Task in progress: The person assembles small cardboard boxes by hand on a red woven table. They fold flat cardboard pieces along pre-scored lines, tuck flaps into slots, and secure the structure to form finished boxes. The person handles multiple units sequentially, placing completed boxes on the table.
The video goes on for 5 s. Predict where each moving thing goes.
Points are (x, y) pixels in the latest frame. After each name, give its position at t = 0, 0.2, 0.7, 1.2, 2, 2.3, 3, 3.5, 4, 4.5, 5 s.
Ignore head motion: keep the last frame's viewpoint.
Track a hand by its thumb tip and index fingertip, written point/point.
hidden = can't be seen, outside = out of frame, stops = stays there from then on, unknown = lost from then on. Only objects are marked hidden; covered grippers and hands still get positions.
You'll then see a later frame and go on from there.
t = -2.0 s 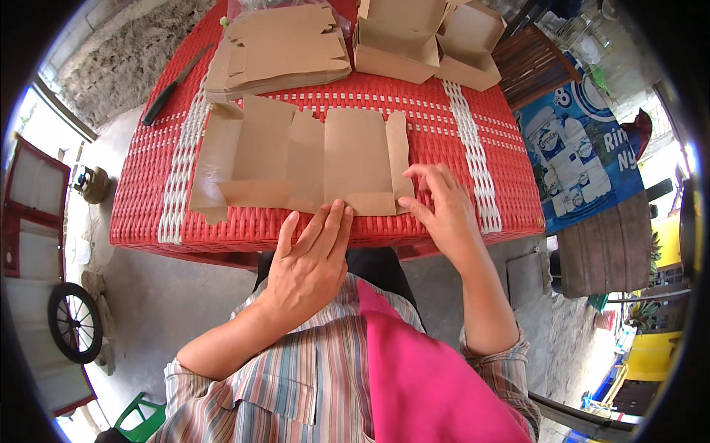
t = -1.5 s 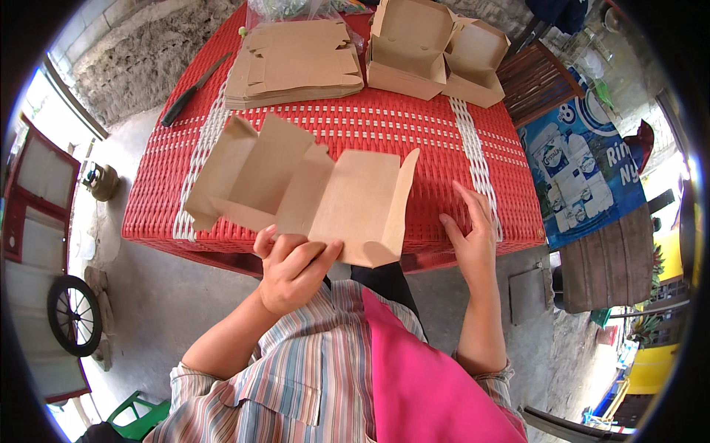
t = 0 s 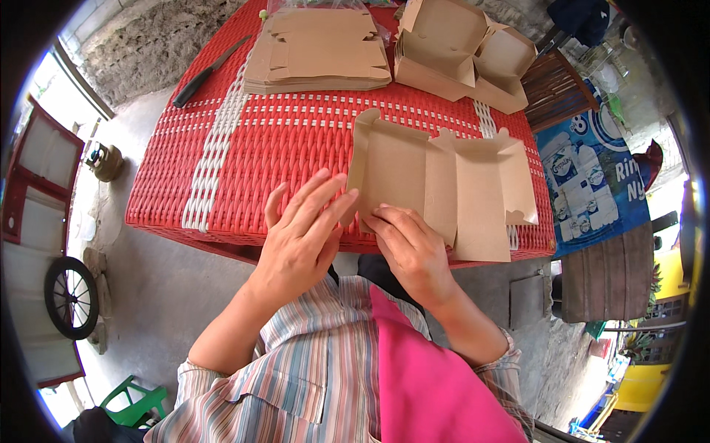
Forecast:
brown cardboard clamshell box blank: (440, 186) (444, 183) (441, 176) (434, 164) (435, 173) (422, 172) (381, 172) (381, 160) (379, 173) stops
left hand: (331, 231)/(350, 199) (337, 241)/(350, 222) (352, 210)/(352, 198) (354, 238)/(366, 206) (352, 260)/(362, 219) (330, 247)/(338, 210) (378, 242)/(384, 219) (388, 208)/(386, 184) (385, 253)/(381, 217) (368, 251)/(370, 218) (369, 247)/(371, 218)
right hand: (381, 238)/(374, 218) (395, 245)/(386, 228) (396, 218)/(392, 212) (396, 200)/(396, 187) (417, 234)/(416, 215) (446, 244)/(454, 206) (431, 228)/(420, 216) (426, 196)/(420, 176) (404, 250)/(412, 218) (420, 252)/(426, 226) (467, 221)/(467, 209)

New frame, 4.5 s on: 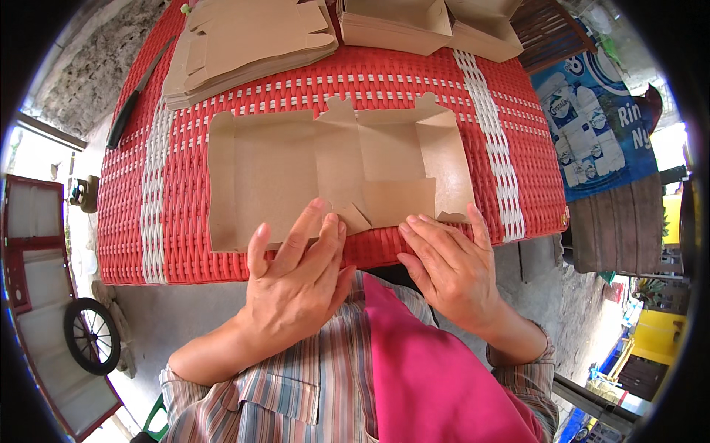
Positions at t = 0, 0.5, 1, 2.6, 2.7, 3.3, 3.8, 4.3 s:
brown cardboard clamshell box blank: (338, 172) (339, 168) (340, 171) (233, 116) (158, 277) (161, 178) (149, 235) (185, 289)
left hand: (341, 267)/(336, 230) (342, 264)/(338, 230) (275, 259)/(273, 208) (322, 262)/(325, 252) (306, 255)/(305, 247) (293, 213)/(284, 207) (290, 220)/(285, 215) (291, 228)/(293, 216)
right hand: (405, 258)/(408, 228) (461, 212)/(459, 198) (490, 216)/(493, 201) (356, 246)/(363, 206) (339, 246)/(338, 234) (327, 209)/(331, 200) (323, 219)/(330, 215) (324, 233)/(330, 225)

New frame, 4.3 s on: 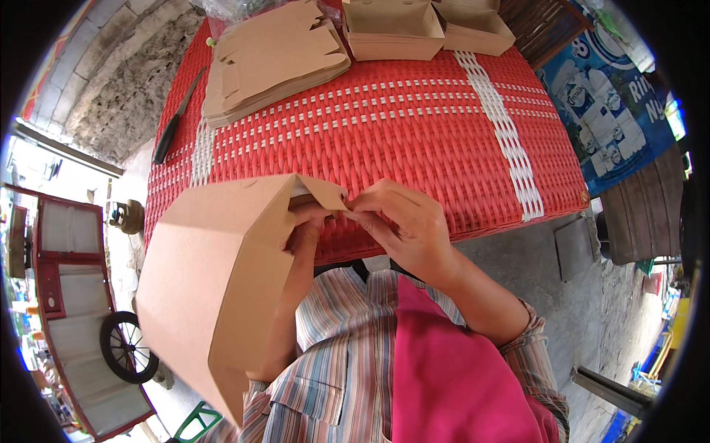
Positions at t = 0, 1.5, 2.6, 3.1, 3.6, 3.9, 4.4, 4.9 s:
brown cardboard clamshell box blank: (227, 271) (256, 264) (298, 280) (323, 289) (297, 125) (272, 116) (236, 206) (293, 253)
left hand: (323, 218)/(324, 207) (324, 219)/(322, 206) (328, 225)/(331, 208) (336, 228)/(337, 207) (345, 245)/(339, 224) (280, 206)/(280, 197) (212, 349)/(215, 247) (283, 378)/(211, 185)
right hand: (352, 218)/(355, 209) (359, 214)/(354, 208) (372, 199)/(372, 177) (393, 175)/(400, 156) (404, 145)/(409, 138) (374, 185)/(385, 123) (312, 308)/(311, 241) (377, 255)/(362, 191)

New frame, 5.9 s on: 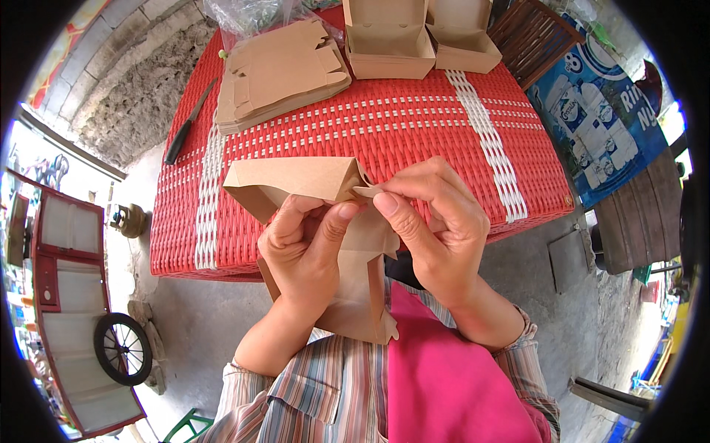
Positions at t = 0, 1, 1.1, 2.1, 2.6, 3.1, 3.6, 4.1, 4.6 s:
brown cardboard clamshell box blank: (338, 227) (338, 230) (338, 230) (367, 213) (360, 227) (353, 223) (320, 201) (298, 177) (300, 176)
left hand: (348, 205)/(338, 203) (332, 219)/(325, 190) (340, 225)/(329, 191) (350, 258)/(366, 225) (298, 209)/(278, 165) (284, 191)/(282, 170) (225, 179)/(235, 167) (362, 223)/(348, 203) (323, 215)/(332, 213)
right hand: (379, 200)/(380, 189) (379, 211)/(384, 199) (381, 215)/(386, 203) (415, 170)/(434, 158) (418, 163)/(439, 172) (398, 171)/(417, 126) (400, 247)/(406, 171) (357, 255)/(372, 170) (386, 278)/(360, 257)

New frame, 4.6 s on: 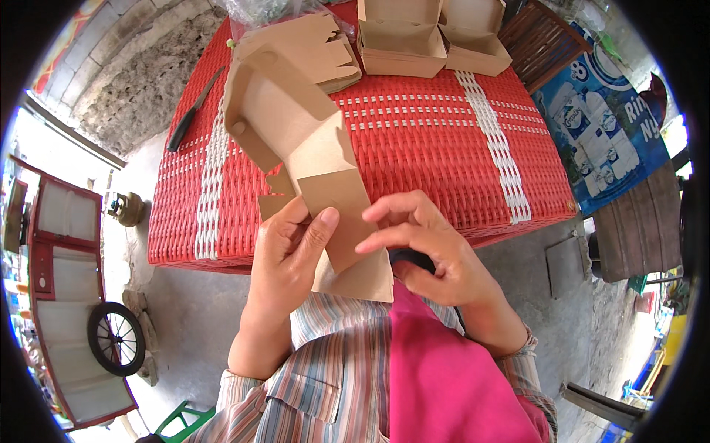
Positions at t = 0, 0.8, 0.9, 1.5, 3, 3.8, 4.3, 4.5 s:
brown cardboard clamshell box blank: (311, 166) (321, 161) (321, 162) (335, 153) (366, 176) (364, 182) (360, 182) (366, 185)
left hand: (332, 207)/(341, 205) (346, 230)/(367, 223) (347, 230)/(366, 224) (345, 227)/(363, 209) (379, 246)/(364, 200) (378, 233)/(368, 198) (362, 226)/(362, 206) (367, 233)/(364, 217)
right hand: (394, 274)/(369, 251) (381, 259)/(396, 259) (381, 257)/(394, 256) (379, 248)/(386, 210) (403, 218)/(421, 202) (408, 227)/(399, 202) (393, 239)/(399, 203) (412, 247)/(406, 206)

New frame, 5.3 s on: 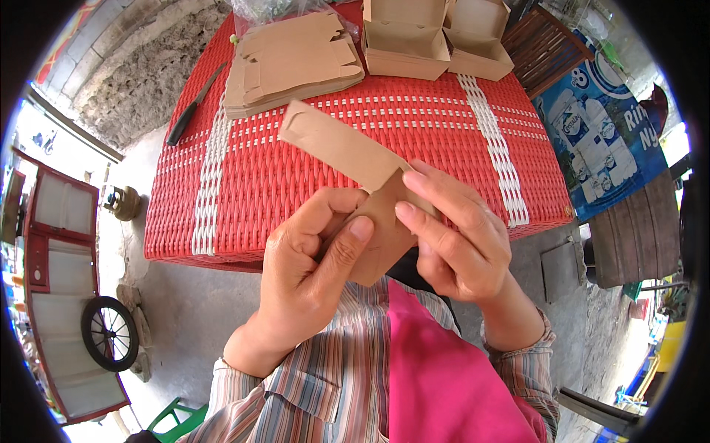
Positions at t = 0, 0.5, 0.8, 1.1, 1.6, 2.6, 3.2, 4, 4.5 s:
brown cardboard clamshell box blank: (366, 188) (363, 188) (360, 172) (356, 174) (355, 152) (328, 159) (307, 148) (341, 164) (338, 163)
left hand: (363, 222)/(370, 206) (365, 231)/(356, 197) (273, 193)/(283, 171) (283, 184)/(283, 163) (347, 234)/(353, 182) (311, 203)/(324, 180) (288, 180)/(302, 150) (334, 215)/(336, 210) (340, 218)/(346, 214)
right hand: (420, 226)/(401, 201) (416, 208)/(481, 114) (433, 180)/(439, 134) (395, 204)/(440, 120) (390, 242)/(344, 195) (339, 241)/(348, 198) (361, 240)/(342, 209) (373, 230)/(393, 230) (383, 223)/(393, 218)

